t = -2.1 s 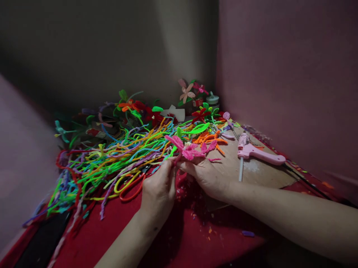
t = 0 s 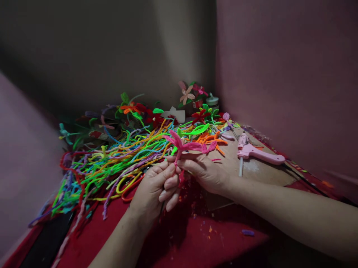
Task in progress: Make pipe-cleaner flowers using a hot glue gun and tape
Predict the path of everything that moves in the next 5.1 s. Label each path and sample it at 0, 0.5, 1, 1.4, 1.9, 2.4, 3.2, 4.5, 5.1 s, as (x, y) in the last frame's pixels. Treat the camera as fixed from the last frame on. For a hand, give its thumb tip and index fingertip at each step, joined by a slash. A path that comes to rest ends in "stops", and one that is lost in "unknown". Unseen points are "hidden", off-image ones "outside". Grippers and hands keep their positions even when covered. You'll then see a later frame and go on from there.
left hand: (176, 165)/(178, 169) (179, 173)/(182, 172) (180, 167)/(180, 174) (179, 163)/(180, 170) (178, 165)/(179, 176) (180, 171)/(177, 165) (177, 166)/(175, 178) (175, 172)/(177, 170) (177, 169)/(180, 170)
right hand: (178, 162)/(168, 163) (178, 164)/(175, 162) (178, 166)/(170, 164) (179, 159)/(171, 167) (179, 163)/(173, 162) (180, 159)/(177, 159) (177, 165)/(174, 161) (181, 164)/(178, 162) (178, 161)/(173, 163)

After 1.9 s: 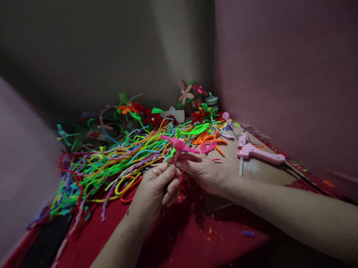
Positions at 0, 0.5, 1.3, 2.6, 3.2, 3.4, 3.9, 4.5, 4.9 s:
left hand: (176, 165)/(178, 176) (179, 172)/(176, 165) (176, 166)/(174, 178) (174, 172)/(177, 170) (176, 169)/(179, 170) (179, 168)/(179, 173) (180, 168)/(180, 177) (176, 173)/(178, 163) (178, 169)/(180, 169)

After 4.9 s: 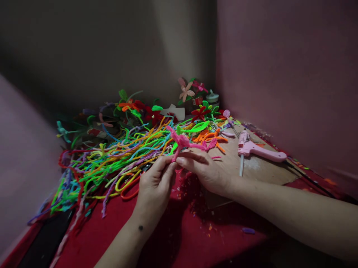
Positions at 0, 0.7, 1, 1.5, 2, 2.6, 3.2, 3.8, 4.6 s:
right hand: (176, 162)/(172, 161) (178, 162)/(173, 161) (179, 161)/(178, 158) (178, 160)/(179, 162) (176, 162)/(171, 162) (177, 164)/(173, 161) (175, 163)/(172, 165) (176, 165)/(169, 160) (178, 165)/(177, 160)

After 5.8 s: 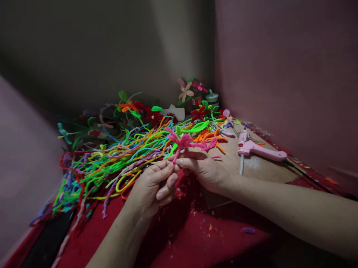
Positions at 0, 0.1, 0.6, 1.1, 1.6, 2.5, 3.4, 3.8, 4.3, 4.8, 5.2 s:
pink pipe-cleaner flower: (181, 143) (181, 143) (185, 147) (181, 149) (175, 160) (173, 162) (181, 141) (178, 142) (180, 146) (176, 145) (178, 144)
left hand: (175, 165)/(176, 171) (176, 166)/(176, 171) (177, 164)/(177, 164) (176, 165)/(177, 171) (140, 148)/(152, 158) (147, 150)/(151, 161) (172, 163)/(177, 161) (175, 162)/(172, 170) (176, 171)/(180, 167) (174, 166)/(172, 173) (175, 167)/(176, 172)
right hand: (177, 163)/(176, 163) (177, 163)/(175, 162) (177, 161)/(175, 159) (178, 162)/(177, 176) (172, 177)/(167, 179) (171, 179)/(165, 176) (173, 162)/(170, 158) (176, 161)/(167, 160) (178, 162)/(176, 157) (174, 164)/(169, 164) (175, 165)/(167, 161)

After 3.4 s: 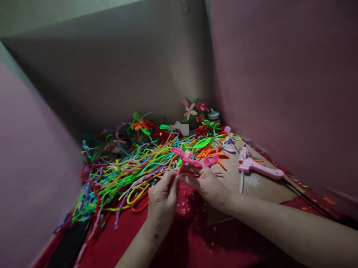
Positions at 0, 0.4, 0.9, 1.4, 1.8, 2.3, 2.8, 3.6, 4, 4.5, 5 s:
left hand: (178, 179)/(182, 178) (180, 179)/(178, 186) (181, 187)/(184, 183) (179, 183)/(178, 188) (180, 183)/(182, 188) (177, 186)/(181, 186) (179, 184)/(177, 190) (178, 186)/(183, 185) (178, 186)/(183, 185) (181, 183)/(180, 187) (183, 184)/(183, 191)
right hand: (179, 180)/(176, 175) (181, 178)/(174, 178) (183, 180)/(181, 175) (179, 182)/(175, 181) (180, 182)/(174, 178) (180, 181)/(175, 179) (180, 183)/(173, 183) (179, 179)/(177, 181) (180, 180)/(177, 182) (179, 182)/(179, 184) (181, 181)/(180, 180)

